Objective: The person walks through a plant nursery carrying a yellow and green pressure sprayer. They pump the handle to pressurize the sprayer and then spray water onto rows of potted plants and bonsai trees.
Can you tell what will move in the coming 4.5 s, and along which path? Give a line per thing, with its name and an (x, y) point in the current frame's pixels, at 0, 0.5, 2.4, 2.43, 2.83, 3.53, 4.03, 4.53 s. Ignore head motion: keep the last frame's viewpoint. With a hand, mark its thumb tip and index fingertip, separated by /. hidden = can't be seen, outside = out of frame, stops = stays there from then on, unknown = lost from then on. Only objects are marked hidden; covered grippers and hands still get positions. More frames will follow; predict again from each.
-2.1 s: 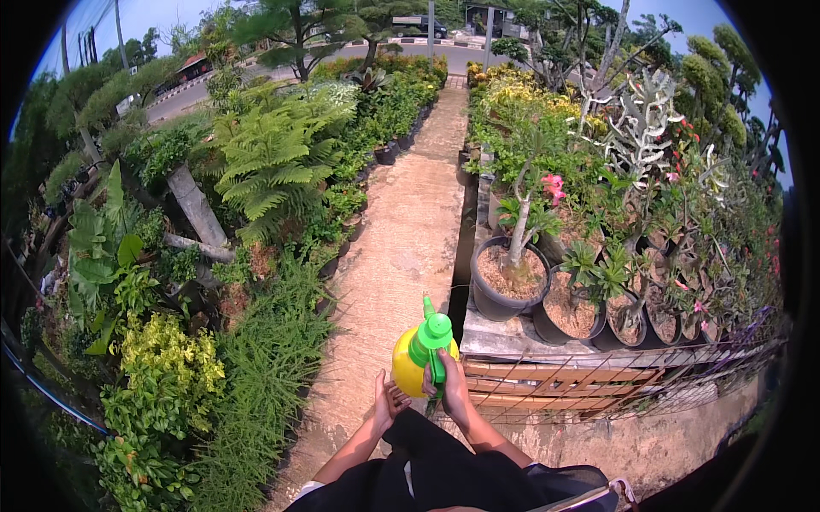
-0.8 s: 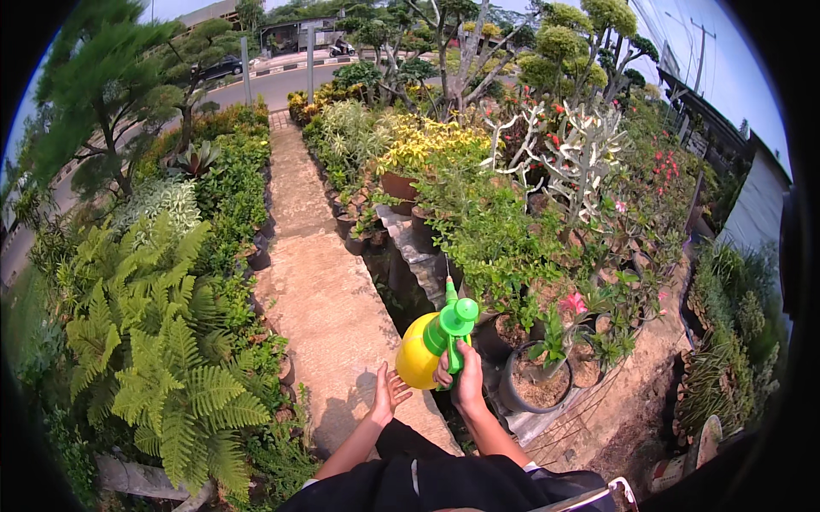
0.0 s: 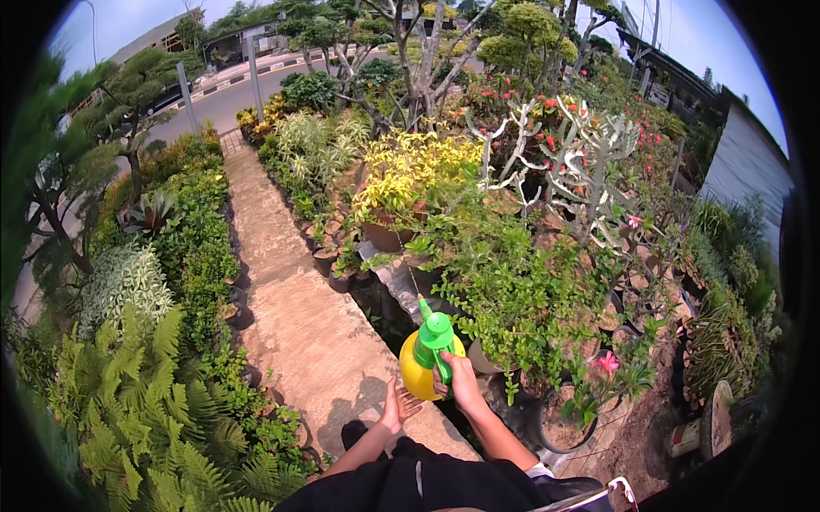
yellow and green pressure sprayer: (430, 355) (395, 330) (387, 295) (385, 296) (389, 327) (418, 353) (433, 352) (435, 352)
left hand: (393, 376)/(414, 387) (371, 353)/(390, 372) (362, 325)/(388, 338) (362, 323)/(387, 335) (368, 348)/(391, 368) (380, 358)/(392, 365) stops
right hand: (446, 353)/(441, 375) (414, 327)/(405, 348) (418, 298)/(401, 321) (417, 297)/(400, 320) (417, 326)/(402, 347) (460, 350)/(441, 371) (473, 351)/(454, 371) (473, 354)/(453, 375)

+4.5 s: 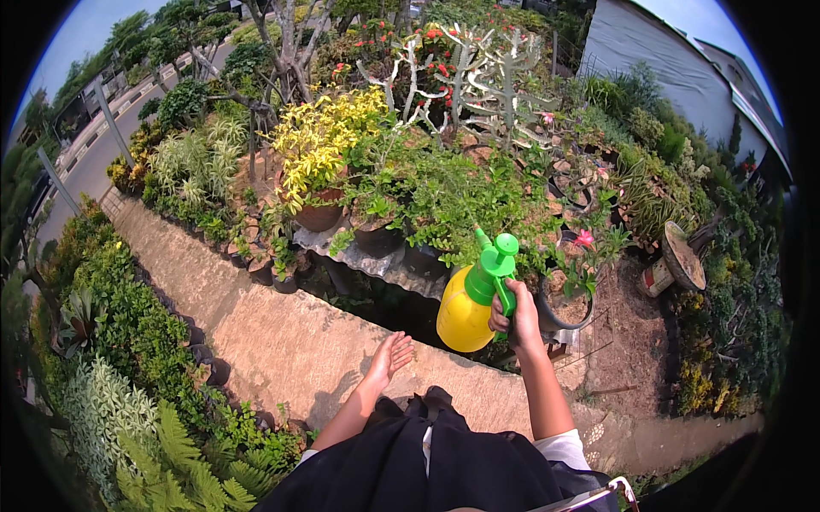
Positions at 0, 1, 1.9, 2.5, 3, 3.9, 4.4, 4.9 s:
yellow and green pressure sprayer: (477, 294) (437, 341) (432, 338) (478, 362) (510, 393) (539, 408) (560, 411) (561, 404)
left hand: (393, 334)/(403, 333) (378, 346)/(388, 345) (376, 351)/(386, 350) (399, 355)/(407, 354) (435, 384)/(437, 380) (462, 400)/(463, 396) (476, 399)/(475, 397) (473, 401)/(473, 398)
right hand: (512, 278)/(504, 304) (459, 326)/(458, 348) (451, 330)/(449, 350) (498, 357)/(491, 373) (532, 383)/(526, 400) (548, 405)/(542, 420) (567, 406)/(557, 420) (572, 401)/(563, 415)

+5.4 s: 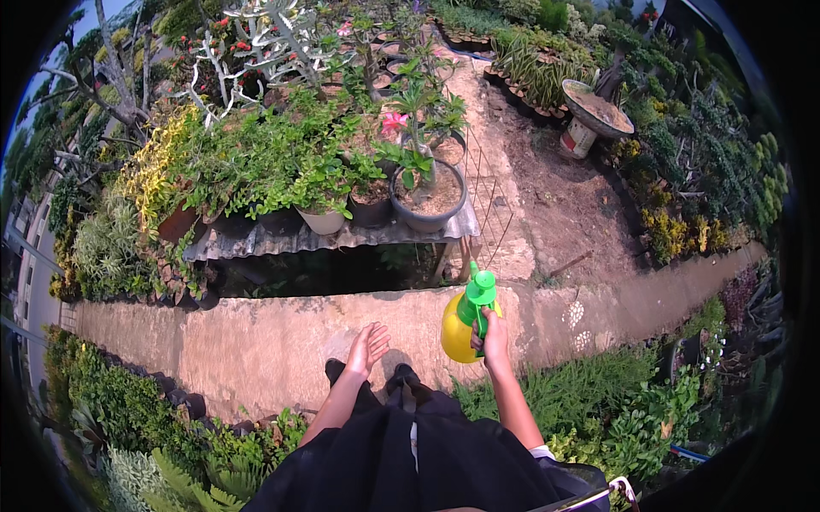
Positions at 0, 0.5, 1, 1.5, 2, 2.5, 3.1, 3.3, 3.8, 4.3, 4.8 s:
yellow and green pressure sprayer: (470, 316) (458, 336) (475, 314) (434, 295) (434, 299) (429, 303) (404, 285) (395, 292) (392, 298) (396, 303) (352, 273)
left hand: (369, 325)/(379, 324) (379, 326)/(388, 326) (406, 335)/(413, 335) (407, 330)/(417, 331) (396, 323)/(417, 332) (395, 326)/(416, 336) (373, 312)/(396, 317) (369, 319)/(394, 325) (369, 324)/(393, 330) (373, 330)/(395, 335) (336, 308)/(361, 310)
right hand: (485, 308)/(477, 326) (482, 327)/(474, 344) (492, 310)/(483, 329) (457, 294)/(450, 318) (452, 296)/(445, 319) (448, 297)/(442, 319) (427, 281)/(424, 307) (417, 287)/(416, 313) (412, 295)/(411, 321) (418, 297)/(415, 321) (377, 273)/(379, 300)

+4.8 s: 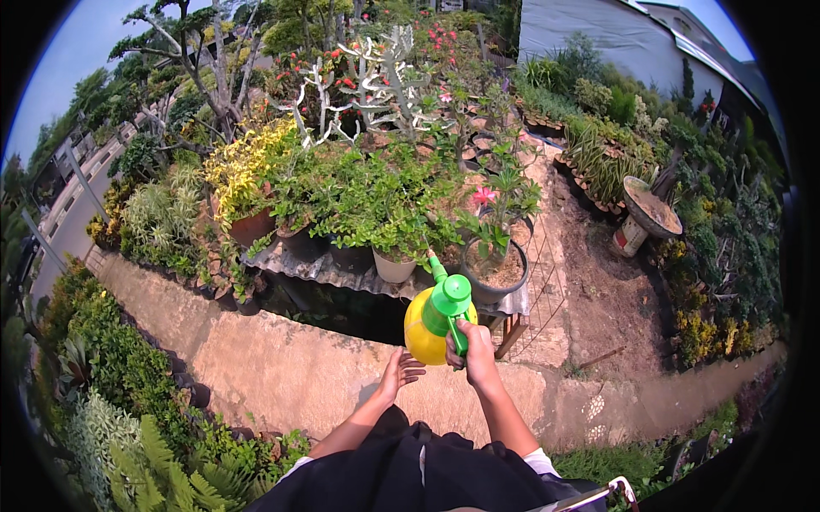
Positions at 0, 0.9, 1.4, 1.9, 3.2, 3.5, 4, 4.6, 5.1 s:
yellow and green pressure sprayer: (439, 317) (389, 283) (386, 237) (397, 225) (380, 163) (378, 166) (368, 157) (394, 170) (359, 223)
left hand: (399, 348)/(417, 356) (372, 329)/(389, 341) (366, 294)/(386, 302) (374, 288)/(393, 299) (351, 240)/(369, 243) (350, 239)/(368, 243) (342, 227)/(358, 231) (367, 246)/(383, 251) (335, 239)/(353, 240)
right hand: (462, 321)/(456, 345) (410, 281)/(408, 302) (407, 229)/(406, 255) (415, 212)/(416, 236) (409, 142)/(405, 161) (406, 143)/(401, 161) (398, 136)/(393, 154) (428, 145)/(425, 170) (356, 204)/(364, 219)

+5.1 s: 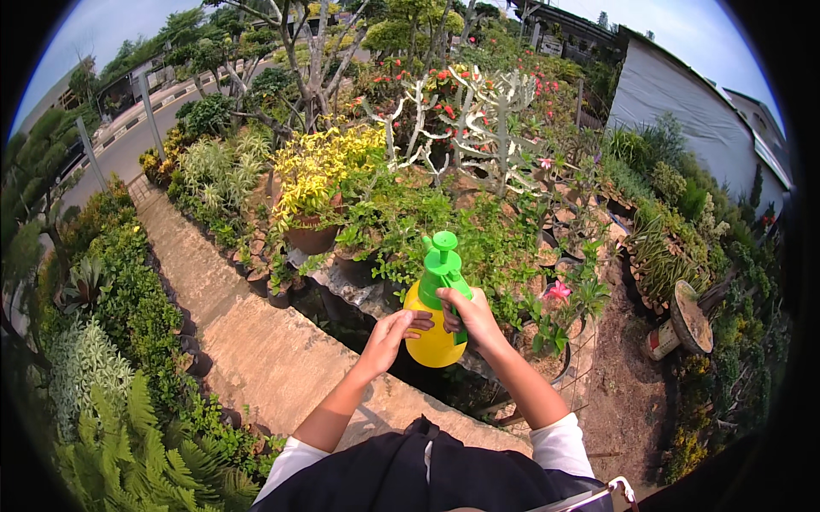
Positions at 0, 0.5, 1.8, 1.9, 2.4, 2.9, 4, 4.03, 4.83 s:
yellow and green pressure sprayer: (438, 305) (347, 363) (329, 402) (329, 403) (336, 397) (344, 395) (402, 367) (406, 366) (410, 348)
left hand: (407, 312)/(423, 314) (333, 338)/(352, 340) (324, 399)/(334, 415) (327, 401)/(335, 417) (329, 392)/(339, 409) (339, 390)/(346, 408) (382, 359)/(400, 386) (386, 353)/(406, 383) (394, 327)/(402, 352)
right hand: (443, 289)/(447, 306) (350, 381)/(355, 365) (304, 370)/(315, 370) (295, 361)/(308, 361) (317, 366)/(326, 365) (332, 359)/(342, 360) (430, 375)/(407, 374) (434, 374)/(410, 373) (426, 374)/(430, 359)

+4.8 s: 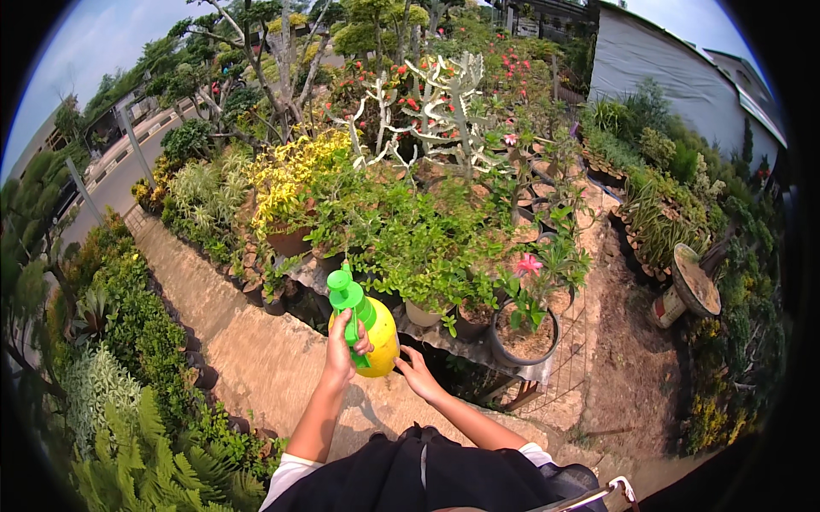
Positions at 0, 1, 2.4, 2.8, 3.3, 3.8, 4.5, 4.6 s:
yellow and green pressure sprayer: (363, 329) (409, 315) (396, 351) (393, 356) (432, 403) (471, 439) (541, 436) (549, 431)
left hand: (345, 310)/(356, 333) (402, 302)/(407, 325) (394, 338)/(393, 359) (394, 354)/(394, 374) (435, 394)/(436, 411) (474, 426)/(474, 440) (539, 428)/(538, 446) (547, 424)/(548, 440)
right hand: (396, 358)/(403, 344) (402, 348)/(416, 315) (384, 380)/(402, 351) (381, 394)/(403, 367) (421, 432)/(443, 406) (466, 459)/(482, 436) (534, 460)/(547, 438) (546, 455)/(557, 433)

